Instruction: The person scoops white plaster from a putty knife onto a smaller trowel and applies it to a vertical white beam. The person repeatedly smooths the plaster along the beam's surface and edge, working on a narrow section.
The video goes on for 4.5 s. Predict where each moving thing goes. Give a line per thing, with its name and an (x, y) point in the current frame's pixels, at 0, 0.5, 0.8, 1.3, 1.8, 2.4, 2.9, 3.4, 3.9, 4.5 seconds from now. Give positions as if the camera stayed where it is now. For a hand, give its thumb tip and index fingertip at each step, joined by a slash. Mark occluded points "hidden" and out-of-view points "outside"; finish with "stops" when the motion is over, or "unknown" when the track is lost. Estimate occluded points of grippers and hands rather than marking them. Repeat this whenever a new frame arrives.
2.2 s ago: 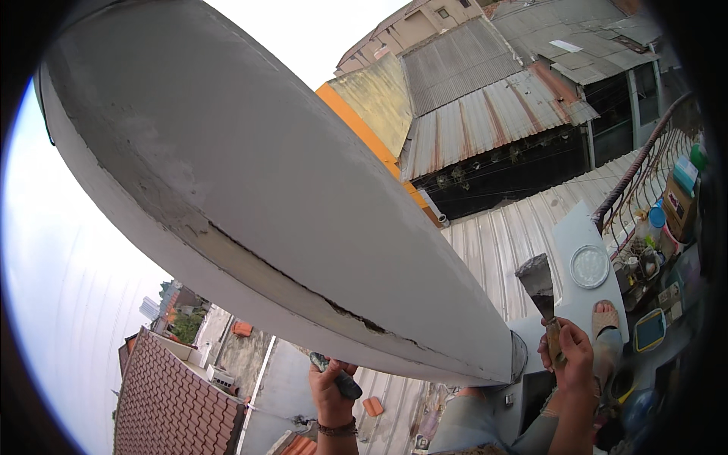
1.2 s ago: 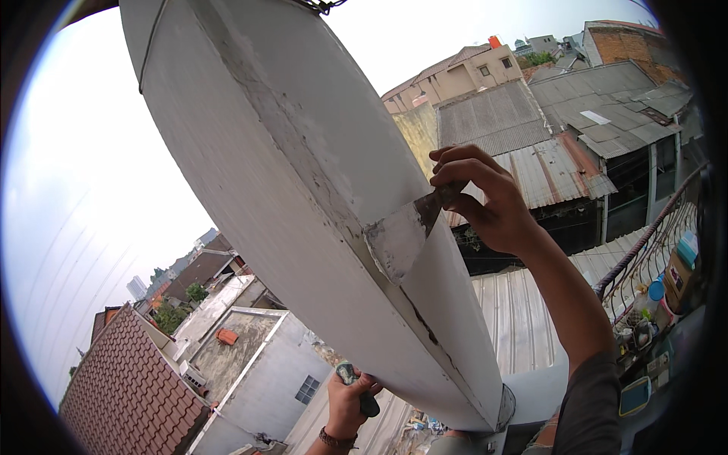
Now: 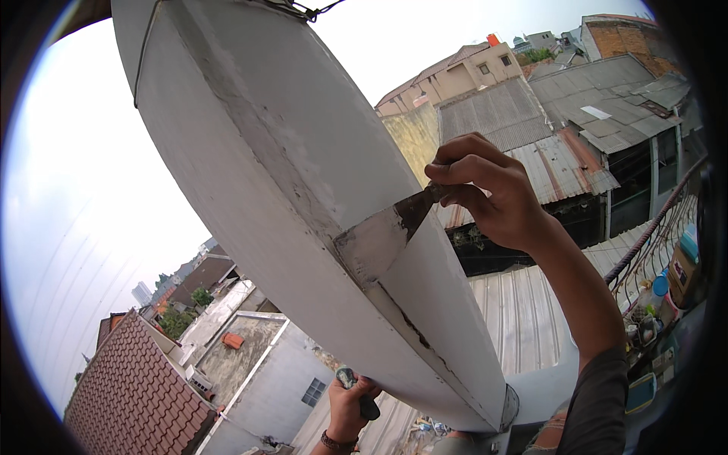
wooden-handled putty knife: (411, 213) (444, 192) (416, 199) (386, 196) (428, 193) (463, 264) (385, 170) (441, 150) (390, 181) (429, 182)
right hand: (439, 194)/(427, 176) (474, 176)/(462, 163) (443, 190)/(429, 169) (408, 187)/(391, 171) (463, 184)/(454, 163) (557, 268)/(518, 253) (481, 101)/(386, 68) (484, 150)/(456, 114) (413, 182)/(393, 154) (483, 232)/(481, 173)

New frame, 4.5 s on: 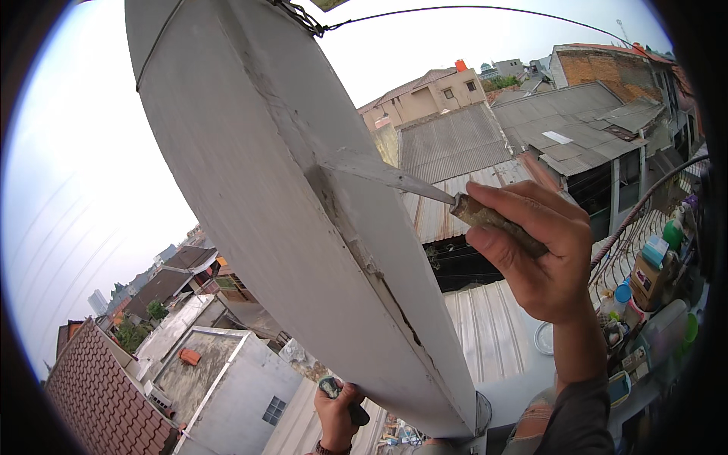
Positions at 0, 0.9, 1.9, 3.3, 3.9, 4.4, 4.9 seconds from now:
wooden-handled putty knife: (430, 191) (438, 309) (425, 289) (385, 252) (447, 252) (472, 279) (421, 241)
right hand: (473, 232)/(472, 186) (472, 349)/(476, 314) (459, 330)/(461, 291) (405, 244)/(404, 232) (477, 240)/(475, 230) (506, 288)/(500, 267) (458, 287)/(464, 243)

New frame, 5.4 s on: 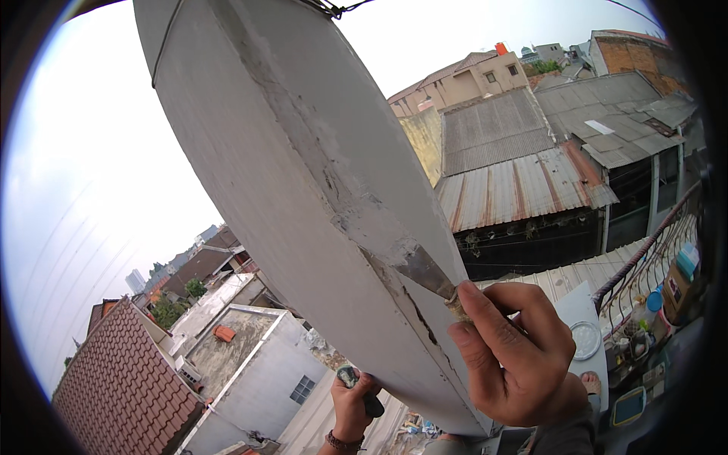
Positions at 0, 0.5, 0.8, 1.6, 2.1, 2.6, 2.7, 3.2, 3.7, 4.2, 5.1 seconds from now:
wooden-handled putty knife: (428, 273) (391, 269) (417, 325) (356, 314) (368, 261) (381, 273) (367, 299) (374, 312) (376, 326) (384, 347) (390, 367)
right hand: (464, 327)/(468, 280) (408, 332)/(421, 287) (437, 376)/(454, 332) (366, 377)/(385, 346) (374, 341)/(396, 293) (379, 349)/(406, 310) (364, 373)/(390, 336) (373, 382)/(398, 345) (384, 391)/(401, 356) (387, 399)/(408, 367) (402, 400)/(418, 374)

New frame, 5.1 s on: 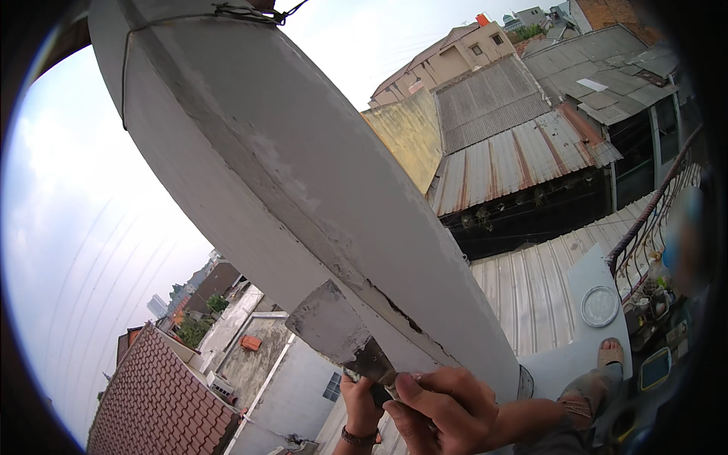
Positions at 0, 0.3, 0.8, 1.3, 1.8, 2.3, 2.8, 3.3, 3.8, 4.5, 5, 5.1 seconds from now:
wooden-handled putty knife: (372, 363) (380, 338) (407, 332) (422, 337) (426, 309) (404, 251) (401, 234) (398, 189) (385, 174) (370, 145) (337, 133) (345, 122)
right hand: (388, 394)/(399, 368) (394, 385)/(402, 358) (423, 376)/(429, 349) (436, 363)/(438, 342) (447, 337)/(448, 316) (434, 250)/(427, 235) (431, 223)/(423, 211) (422, 183)/(412, 171) (413, 157)/(401, 152) (397, 136)/(382, 124) (380, 117)/(364, 107) (388, 110)/(368, 98)

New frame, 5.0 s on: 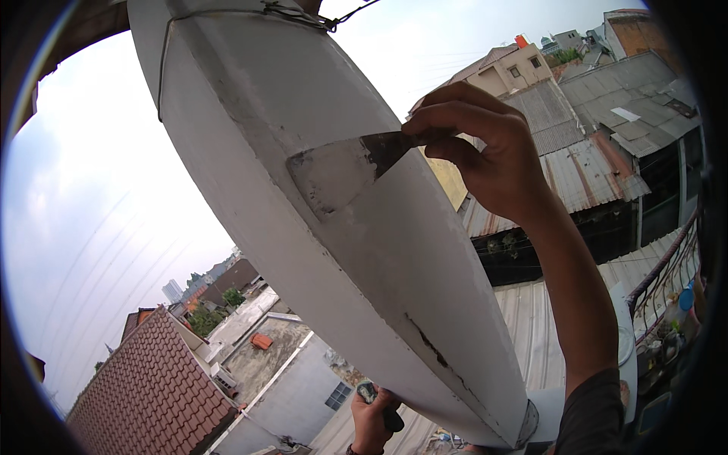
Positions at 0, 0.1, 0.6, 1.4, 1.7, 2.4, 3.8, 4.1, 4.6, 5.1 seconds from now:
wooden-handled putty knife: (384, 150) (394, 140) (393, 118) (402, 194) (414, 199) (409, 198) (425, 245) (449, 252) (469, 239) (454, 258)
right hand: (430, 139)/(416, 127) (438, 132)/(420, 118) (437, 116)/(418, 99) (444, 180)/(432, 165) (452, 183)/(440, 173) (453, 181)/(439, 171) (474, 215)/(464, 208) (491, 233)/(484, 224) (496, 235)/(490, 227) (485, 243)/(482, 231)

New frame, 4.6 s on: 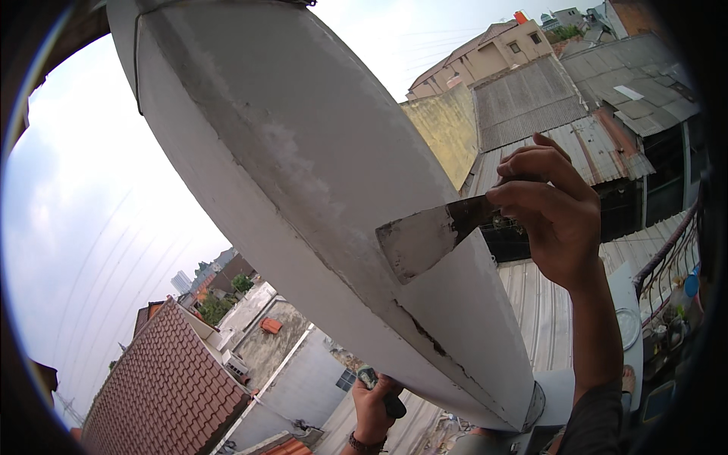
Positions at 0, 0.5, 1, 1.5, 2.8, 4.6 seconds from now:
wooden-handled putty knife: (466, 216) (451, 237) (483, 203) (483, 332) (411, 375) (429, 363)
putty knife with dark green handle: (366, 375) (366, 377) (369, 380) (379, 374) stops
left hand: (384, 369)/(385, 368) (384, 371)/(385, 369) (387, 375)/(388, 373) (401, 370)/(394, 375) (410, 370)/(398, 373) (407, 377)/(395, 378)
right hand: (496, 211)/(488, 202) (485, 219)/(480, 207) (509, 207)/(502, 192) (503, 413)/(501, 386) (432, 440)/(395, 422) (443, 427)/(447, 406)

